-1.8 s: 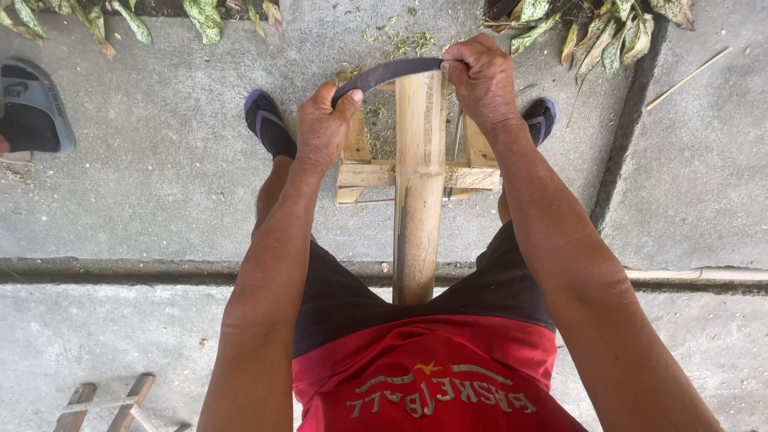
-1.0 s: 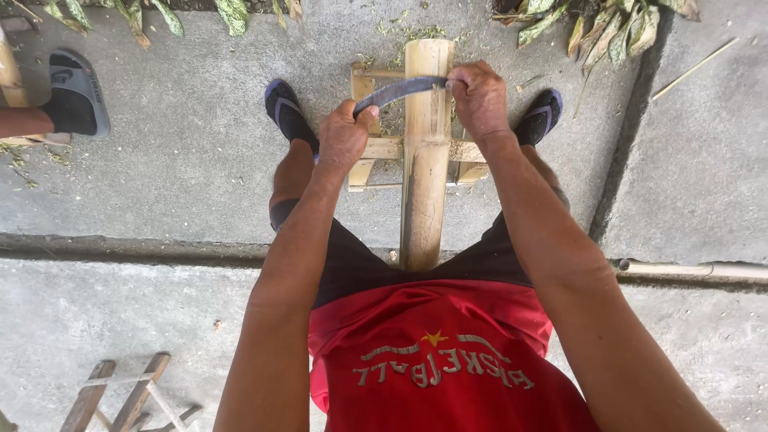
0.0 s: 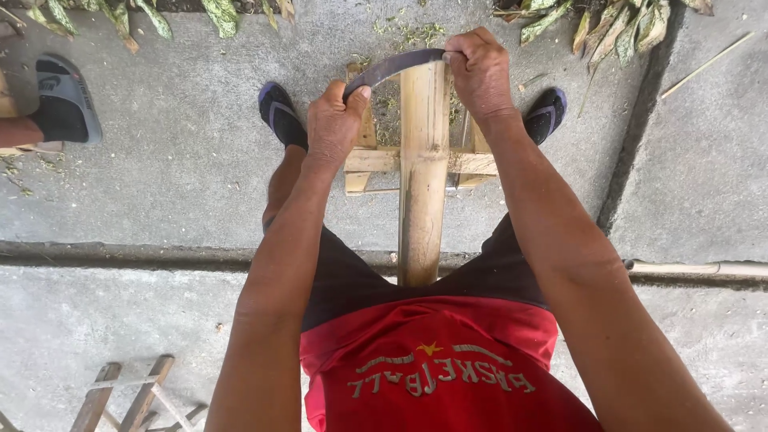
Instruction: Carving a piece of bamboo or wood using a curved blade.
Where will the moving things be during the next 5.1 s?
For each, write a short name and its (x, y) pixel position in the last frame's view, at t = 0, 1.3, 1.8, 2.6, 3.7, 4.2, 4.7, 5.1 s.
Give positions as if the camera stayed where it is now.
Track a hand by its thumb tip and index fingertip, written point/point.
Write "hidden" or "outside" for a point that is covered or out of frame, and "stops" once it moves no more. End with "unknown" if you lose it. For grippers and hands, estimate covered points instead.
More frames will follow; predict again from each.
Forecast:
curved metal blade: (392, 64) (388, 62) (388, 71) (382, 147) (387, 142) (389, 110) (380, 93) (383, 90)
left hand: (365, 90)/(355, 101) (363, 88)/(358, 100) (365, 97)/(352, 106) (360, 165)/(354, 174) (367, 165)/(360, 175) (370, 140)/(354, 144) (359, 120)/(357, 127) (360, 117)/(355, 126)
right hand: (449, 47)/(447, 53) (448, 45)/(445, 47) (452, 56)/(444, 63) (442, 129)/(440, 134) (447, 123)/(443, 127) (455, 86)/(448, 94) (441, 64)/(434, 69) (443, 65)/(443, 73)

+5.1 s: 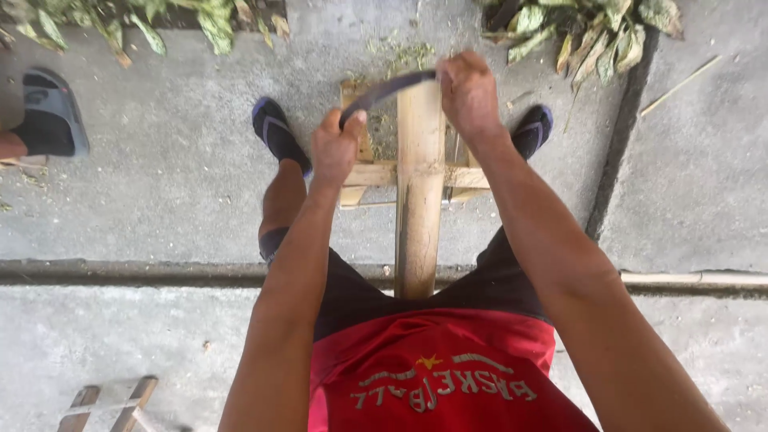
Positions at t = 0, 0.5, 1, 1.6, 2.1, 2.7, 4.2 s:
curved metal blade: (384, 89) (389, 130) (398, 85) (402, 139) (399, 129) (411, 118) (409, 135)
left hand: (362, 115)/(356, 125) (367, 153)/(357, 165) (375, 113)/(366, 119) (381, 167)/(367, 167) (375, 153)/(365, 155) (394, 147)/(386, 142) (387, 166)/(381, 167)
right hand: (443, 65)/(442, 73) (452, 114)/(445, 116) (460, 67)/(451, 73) (463, 119)/(455, 122) (460, 113)/(451, 120) (549, 203)/(575, 191) (538, 189)/(556, 183)

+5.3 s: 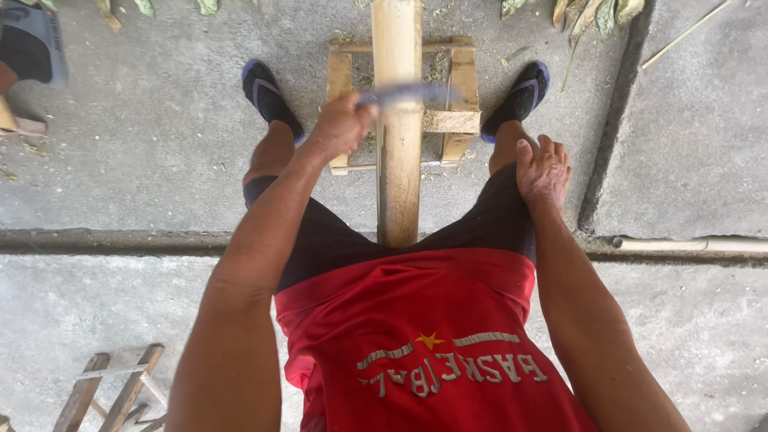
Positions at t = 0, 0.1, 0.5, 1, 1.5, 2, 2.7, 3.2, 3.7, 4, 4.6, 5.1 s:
curved metal blade: (403, 91) (407, 98) (395, 99) (388, 86) (375, 31) (376, 38) (396, 23) (394, 168) (407, 177) (413, 179) (416, 152) (407, 51)
left hand: (373, 105)/(371, 110) (375, 108)/(374, 113) (369, 114)/(369, 123) (361, 102)/(360, 114) (358, 72)/(356, 85) (363, 83)/(363, 97) (370, 48)/(366, 66) (370, 190)/(367, 188) (387, 210)/(376, 190) (381, 195)/(373, 192) (361, 148)/(365, 138) (386, 97)/(373, 91)
right hand: (523, 141)/(543, 137) (524, 141)/(543, 137) (524, 138)/(543, 135) (523, 140)/(543, 136) (524, 142)/(542, 138) (522, 142)/(539, 142) (525, 137)/(538, 143) (533, 132)/(548, 133) (471, 163)/(473, 154) (512, 172)/(532, 154) (529, 154)/(556, 140) (523, 150)/(545, 138)

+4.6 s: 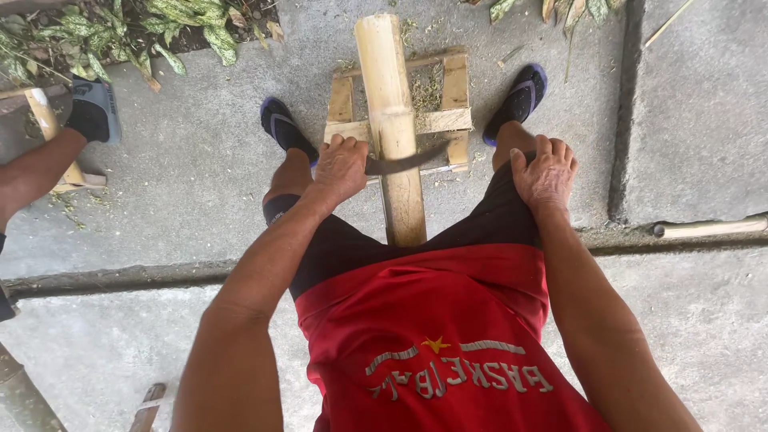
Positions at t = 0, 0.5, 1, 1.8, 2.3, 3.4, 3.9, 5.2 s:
curved metal blade: (406, 163) (381, 73) (382, 78) (391, 74) (387, 62) (387, 60) (391, 45) (388, 63)
left hand: (354, 165)/(357, 156) (367, 115)/(356, 112) (353, 110)/(349, 96) (347, 68)/(355, 74) (348, 49)/(356, 55) (345, 47)/(355, 51) (354, 43)/(359, 56) (357, 57)/(361, 61)
right hand: (515, 153)/(542, 137) (510, 150)/(531, 137) (419, 111)/(415, 115) (432, 42)/(421, 47) (435, 34)/(419, 42) (432, 30)/(422, 37) (435, 25)/(424, 33) (437, 18)/(429, 25)

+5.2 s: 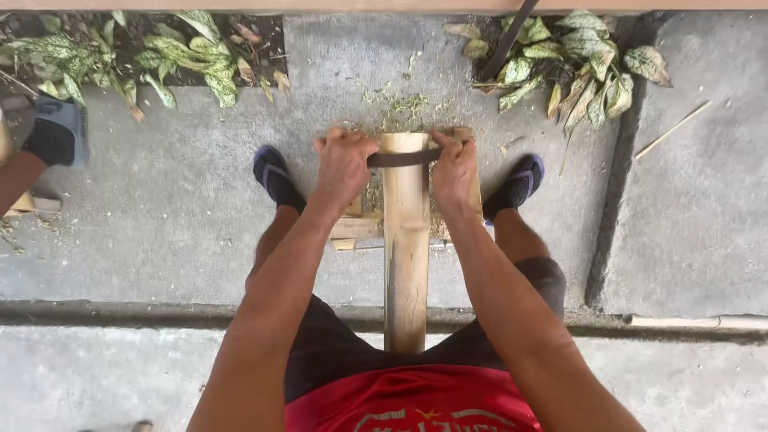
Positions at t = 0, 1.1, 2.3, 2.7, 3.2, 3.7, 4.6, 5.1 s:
curved metal blade: (403, 158) (402, 160) (409, 145) (411, 138) (406, 152) (402, 161) (321, 143) (276, 211)
left hand: (374, 149)/(377, 153) (378, 144)/(385, 147) (383, 144)/(377, 154) (371, 151)/(383, 151) (376, 152)/(378, 158) (370, 161)/(379, 156) (326, 147)/(326, 131) (300, 255)/(291, 243)
right hand: (457, 126)/(447, 128) (458, 134)/(452, 132) (457, 123)/(439, 128) (455, 129)/(445, 129) (458, 131)/(448, 133) (453, 127)/(448, 130) (417, 107)/(455, 71) (383, 202)/(377, 169)

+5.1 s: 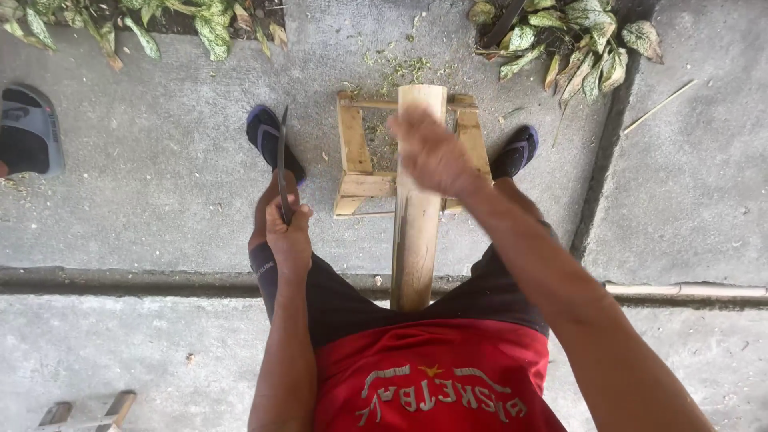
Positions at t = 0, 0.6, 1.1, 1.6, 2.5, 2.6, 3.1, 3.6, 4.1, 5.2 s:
curved metal blade: (282, 162) (407, 99) (403, 160) (404, 115) (401, 169) (402, 140) (410, 129) (410, 154) (413, 150) (319, 197)
left hand: (307, 209)/(298, 196) (376, 124)/(374, 132) (380, 177)/(370, 179) (381, 140)/(371, 146) (370, 182)/(366, 190) (374, 156)/(370, 158) (381, 142)/(377, 154) (380, 165)/(372, 167) (378, 158)/(374, 162) (327, 241)/(327, 241)
right hand: (399, 152)/(391, 118) (458, 87)/(457, 77) (448, 145)/(448, 145) (456, 94)/(452, 101) (454, 168)/(456, 169) (460, 140)/(460, 140) (466, 131)/(468, 134) (461, 161)/(465, 160) (493, 134)/(504, 118) (438, 216)/(413, 200)

